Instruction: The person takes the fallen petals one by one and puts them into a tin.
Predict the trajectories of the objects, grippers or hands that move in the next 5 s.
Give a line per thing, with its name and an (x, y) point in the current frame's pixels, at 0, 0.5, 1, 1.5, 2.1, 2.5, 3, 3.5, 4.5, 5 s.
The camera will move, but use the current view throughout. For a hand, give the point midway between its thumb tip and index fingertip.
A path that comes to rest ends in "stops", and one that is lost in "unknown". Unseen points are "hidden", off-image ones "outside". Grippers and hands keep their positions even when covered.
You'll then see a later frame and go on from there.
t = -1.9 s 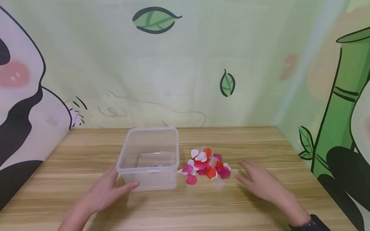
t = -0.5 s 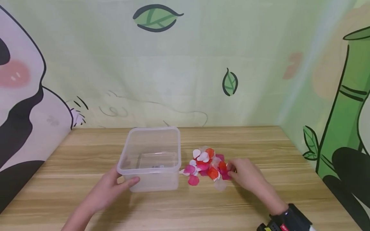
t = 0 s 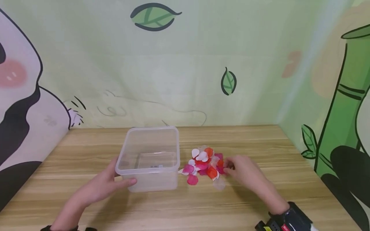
magenta petal: (221, 168) (210, 167) (198, 163) (186, 157) (173, 155) (165, 159) (142, 161) stops
pale translucent pink petal: (219, 185) (219, 185) (219, 185) (219, 185) (219, 185) (219, 185) (219, 185) (219, 185) (217, 186) (213, 176)
right hand: (219, 166) (208, 165) (198, 161) (188, 155) (176, 154) (175, 153) (191, 153) (208, 168) (212, 173) (209, 168)

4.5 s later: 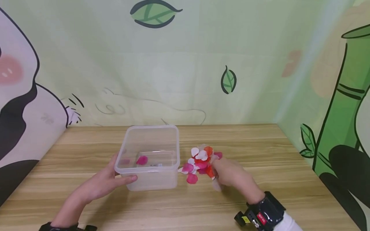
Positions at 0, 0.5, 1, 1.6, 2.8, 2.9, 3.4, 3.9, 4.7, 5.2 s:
pale translucent pink petal: (217, 185) (213, 175) (199, 156) (185, 153) hidden hidden hidden hidden hidden hidden
right hand: (212, 172) (209, 167) (198, 154) (188, 150) (182, 149) (184, 150) (185, 165) (186, 170) (188, 170) (189, 159)

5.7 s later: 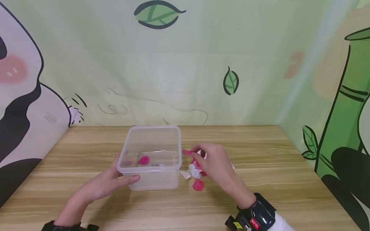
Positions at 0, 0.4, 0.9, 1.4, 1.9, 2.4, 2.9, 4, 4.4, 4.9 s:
pink petal: (187, 152) (181, 154) (171, 150) (146, 179) stops
rose-red petal: (198, 185) (198, 185) (198, 185) (198, 185) (197, 185) (197, 186) (195, 179) (183, 156) (176, 161) (168, 176)
right hand: (188, 150) (184, 152) (176, 156) (184, 155) (195, 175) (195, 179) (195, 173) (181, 153) (176, 156) (179, 152)

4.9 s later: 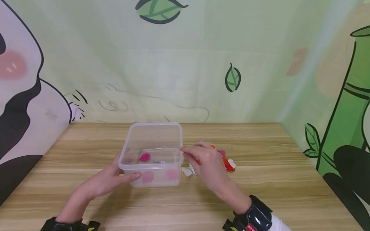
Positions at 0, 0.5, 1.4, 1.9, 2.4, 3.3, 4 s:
small white petal: (187, 172) (187, 172) (190, 177) (189, 174) (190, 159) (178, 151) (175, 178)
right hand: (181, 150) (189, 156) (189, 174) (189, 171) (192, 155) (182, 150) (192, 143)

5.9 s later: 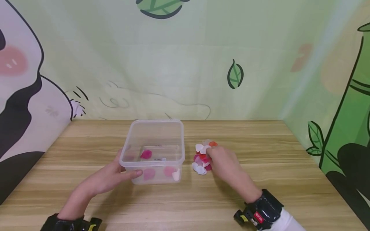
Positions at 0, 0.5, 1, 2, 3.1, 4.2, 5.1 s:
rose-red petal: (205, 158) (206, 155) (198, 145) (179, 157) (172, 181) stops
orange-red petal: (227, 159) (227, 159) (227, 159) (227, 159) hidden (226, 159) (208, 146)
right hand: (207, 155) (206, 151) (200, 143) (180, 151) (194, 156) (221, 156) (206, 146)

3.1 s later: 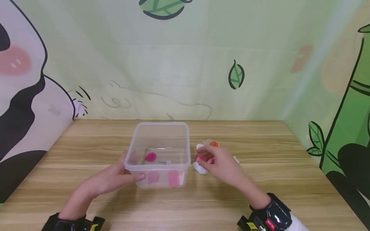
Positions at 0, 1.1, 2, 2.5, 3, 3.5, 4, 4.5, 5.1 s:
orange-red petal: hidden (227, 159) (209, 146) (190, 144) (178, 161) (162, 177) stops
right hand: (195, 155) (222, 155) (207, 146) (193, 146) (184, 149) (207, 144) (226, 150) (228, 158) (230, 152)

